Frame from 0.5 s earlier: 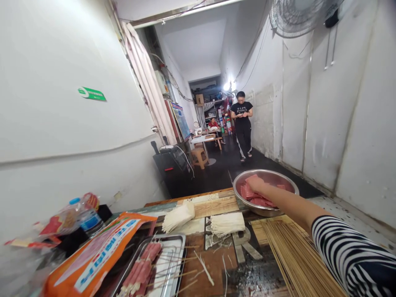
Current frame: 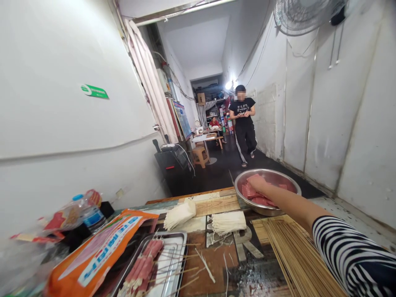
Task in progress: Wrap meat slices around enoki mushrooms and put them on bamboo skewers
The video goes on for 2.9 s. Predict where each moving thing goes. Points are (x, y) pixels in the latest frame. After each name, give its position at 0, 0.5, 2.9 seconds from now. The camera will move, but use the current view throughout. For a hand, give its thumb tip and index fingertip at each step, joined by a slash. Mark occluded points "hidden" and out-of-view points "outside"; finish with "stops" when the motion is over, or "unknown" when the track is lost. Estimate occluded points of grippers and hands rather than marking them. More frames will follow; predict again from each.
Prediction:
pink meat slice: hidden (257, 178) (253, 275)

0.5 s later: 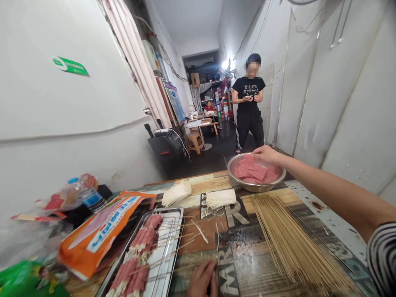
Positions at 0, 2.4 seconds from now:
pink meat slice: (249, 163) (240, 240)
right hand: (251, 158)/(250, 158) (225, 202)/(226, 199)

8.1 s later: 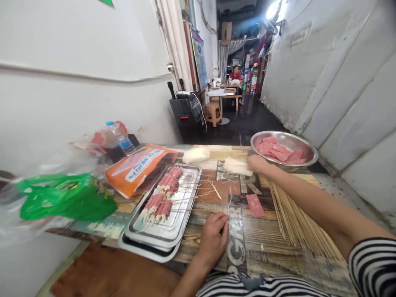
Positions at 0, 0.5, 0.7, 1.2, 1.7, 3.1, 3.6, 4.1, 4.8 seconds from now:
small bunch of enoki mushrooms: hidden hidden hidden (245, 155) (252, 167) (255, 181) (252, 206) stops
left hand: (226, 222)/(232, 219) (227, 222)/(234, 218) (229, 218)/(235, 211) (245, 159)/(250, 157) (250, 171)/(248, 180) (257, 179)/(258, 178) (252, 208)/(254, 208) (254, 216)/(253, 212) (253, 211)/(254, 212)
right hand: (250, 166)/(250, 165) (248, 162)/(248, 162) (247, 157)/(247, 158) (248, 161)/(248, 164) (258, 165)/(260, 169) (255, 175)/(255, 180) (255, 207)/(251, 208) (258, 216)/(252, 213) (254, 209)/(252, 211)

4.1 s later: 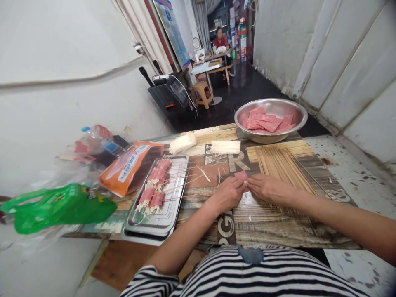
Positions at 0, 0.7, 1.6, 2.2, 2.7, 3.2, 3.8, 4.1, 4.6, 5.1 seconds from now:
left hand: (246, 191)/(246, 187) (245, 187)/(247, 187) (244, 187)/(247, 185) (242, 186)/(243, 183) (243, 184)/(240, 187) (239, 185)/(239, 185) (240, 183)/(240, 186) (240, 183)/(239, 187) (241, 184)/(241, 182) (242, 179)/(240, 184)
right hand: (250, 190)/(245, 189) (245, 185)/(245, 186) (245, 180)/(248, 186) (243, 186)/(242, 186) (239, 181)/(243, 185) (238, 184)/(241, 187) (240, 183)/(240, 183) (241, 183)/(242, 184) (243, 181)/(246, 184) (241, 180)/(243, 181)

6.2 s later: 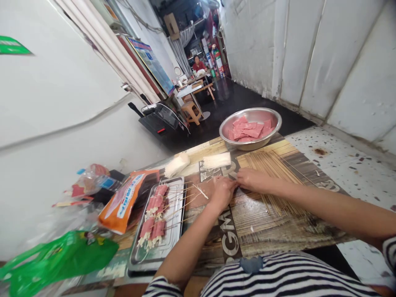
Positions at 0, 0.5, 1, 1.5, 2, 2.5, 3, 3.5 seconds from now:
bamboo skewer: hidden hidden hidden (255, 195) (254, 196) (253, 195) (251, 194) (245, 186)
right hand: (236, 184)/(238, 185) (249, 175)/(256, 173) (260, 172)/(263, 174) (272, 208)/(267, 209) (266, 210)/(263, 209) (265, 209)/(263, 208) (263, 204)/(262, 209) (255, 192)/(252, 194)

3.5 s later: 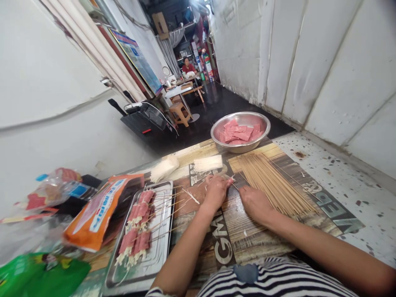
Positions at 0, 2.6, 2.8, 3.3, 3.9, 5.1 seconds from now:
pink meat slice: (230, 181) hidden hidden (235, 173) stops
bamboo skewer: (237, 189) hidden hidden (229, 172) stops
pink meat slice: hidden (230, 160) (226, 185) (239, 203) stops
left hand: (231, 181)/(232, 186) (209, 186)/(211, 176) (205, 191)/(207, 182) (215, 176)/(218, 172) (217, 168)/(219, 166) (215, 168)/(218, 166)
right hand: (246, 194)/(243, 197) (223, 154)/(228, 159) (234, 195)/(234, 195) (220, 155)/(220, 156) (219, 158)/(217, 155) (215, 140)/(216, 144)

